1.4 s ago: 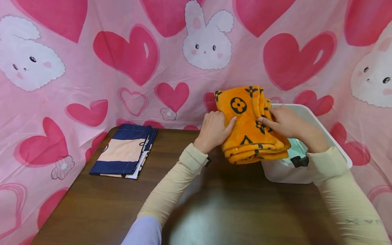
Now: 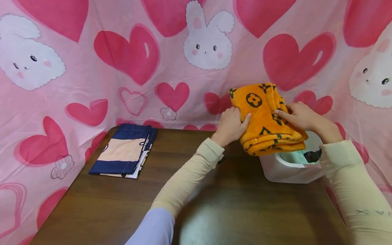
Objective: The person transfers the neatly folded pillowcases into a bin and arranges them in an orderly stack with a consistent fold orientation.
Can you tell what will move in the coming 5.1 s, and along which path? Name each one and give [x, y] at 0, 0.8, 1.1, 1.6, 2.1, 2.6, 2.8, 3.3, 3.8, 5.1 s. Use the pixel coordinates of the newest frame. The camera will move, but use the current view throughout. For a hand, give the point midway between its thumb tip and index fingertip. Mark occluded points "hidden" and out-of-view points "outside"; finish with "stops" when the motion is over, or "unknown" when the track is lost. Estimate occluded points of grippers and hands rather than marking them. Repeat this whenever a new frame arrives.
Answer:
orange patterned plush pillowcase: [267, 120] [279, 119] [285, 120] [291, 121] [297, 126] [298, 129] [298, 129] [300, 131] [300, 133] [288, 145]
left hand: [246, 117] [259, 117] [265, 119] [270, 121] [276, 124] [278, 127] [279, 127] [281, 131] [281, 132] [259, 138]
right hand: [280, 115] [296, 113] [303, 113] [309, 114] [316, 119] [316, 121] [317, 121] [316, 126] [316, 129] [290, 132]

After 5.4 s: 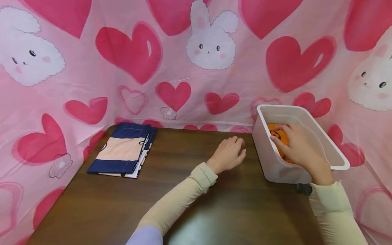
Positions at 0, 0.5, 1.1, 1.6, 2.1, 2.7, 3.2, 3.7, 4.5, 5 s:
left hand: [244, 149] [213, 165] [174, 171] [141, 161] [117, 158] [101, 154] [101, 150] [100, 150] [105, 150] [108, 154]
right hand: [274, 136] [239, 161] [207, 174] [182, 174] [165, 164] [148, 161] [143, 158] [141, 156] [143, 159] [146, 160]

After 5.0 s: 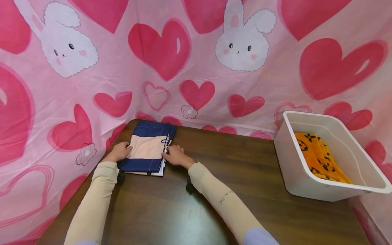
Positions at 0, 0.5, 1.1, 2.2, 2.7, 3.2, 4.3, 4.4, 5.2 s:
navy and peach striped pillowcase: [148, 148] [148, 148] [150, 149] [153, 152] [155, 152] [157, 152] [163, 151] [163, 151] [168, 152]
left hand: [128, 147] [129, 148] [131, 146] [137, 147] [139, 147] [140, 146] [147, 146] [146, 145] [152, 146]
right hand: [164, 157] [163, 156] [164, 156] [168, 154] [169, 154] [171, 153] [177, 153] [177, 153] [182, 154]

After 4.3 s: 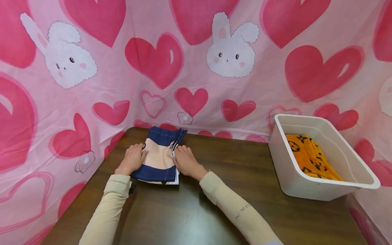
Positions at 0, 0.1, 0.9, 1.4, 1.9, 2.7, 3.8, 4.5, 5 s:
navy and peach striped pillowcase: [159, 155] [159, 155] [164, 155] [165, 156] [167, 156] [170, 156] [174, 155] [177, 155] [178, 155]
left hand: [144, 151] [144, 151] [149, 151] [150, 151] [152, 152] [154, 152] [158, 154] stops
right hand: [173, 157] [173, 157] [178, 158] [179, 158] [182, 159] [186, 157] [192, 158] [195, 157] [196, 157]

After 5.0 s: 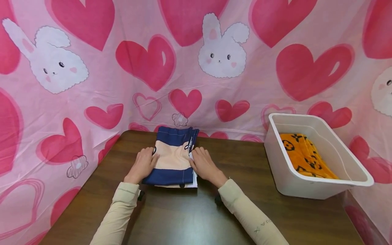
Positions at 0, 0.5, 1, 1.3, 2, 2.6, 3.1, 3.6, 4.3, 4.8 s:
navy and peach striped pillowcase: [172, 157] [175, 157] [176, 158] [178, 158] [184, 158] [186, 158] [189, 158] [193, 158] [198, 159] [201, 160]
left hand: [155, 156] [157, 157] [159, 157] [161, 157] [167, 158] [171, 158] [173, 158] [177, 158] [182, 158] [184, 160]
right hand: [190, 159] [192, 160] [194, 160] [196, 160] [202, 160] [205, 161] [207, 160] [211, 161] [216, 163] [219, 164]

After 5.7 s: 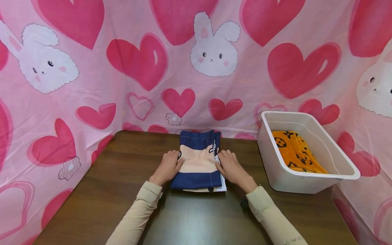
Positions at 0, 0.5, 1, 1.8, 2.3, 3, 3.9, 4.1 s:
navy and peach striped pillowcase: [198, 161] [201, 161] [204, 161] [207, 161] [210, 161] [215, 161] [219, 160] [220, 159]
left hand: [182, 161] [185, 161] [187, 161] [190, 161] [194, 161] [198, 162] [203, 160] [204, 160]
right hand: [217, 164] [220, 164] [222, 164] [225, 164] [229, 164] [233, 164] [238, 159] [239, 159]

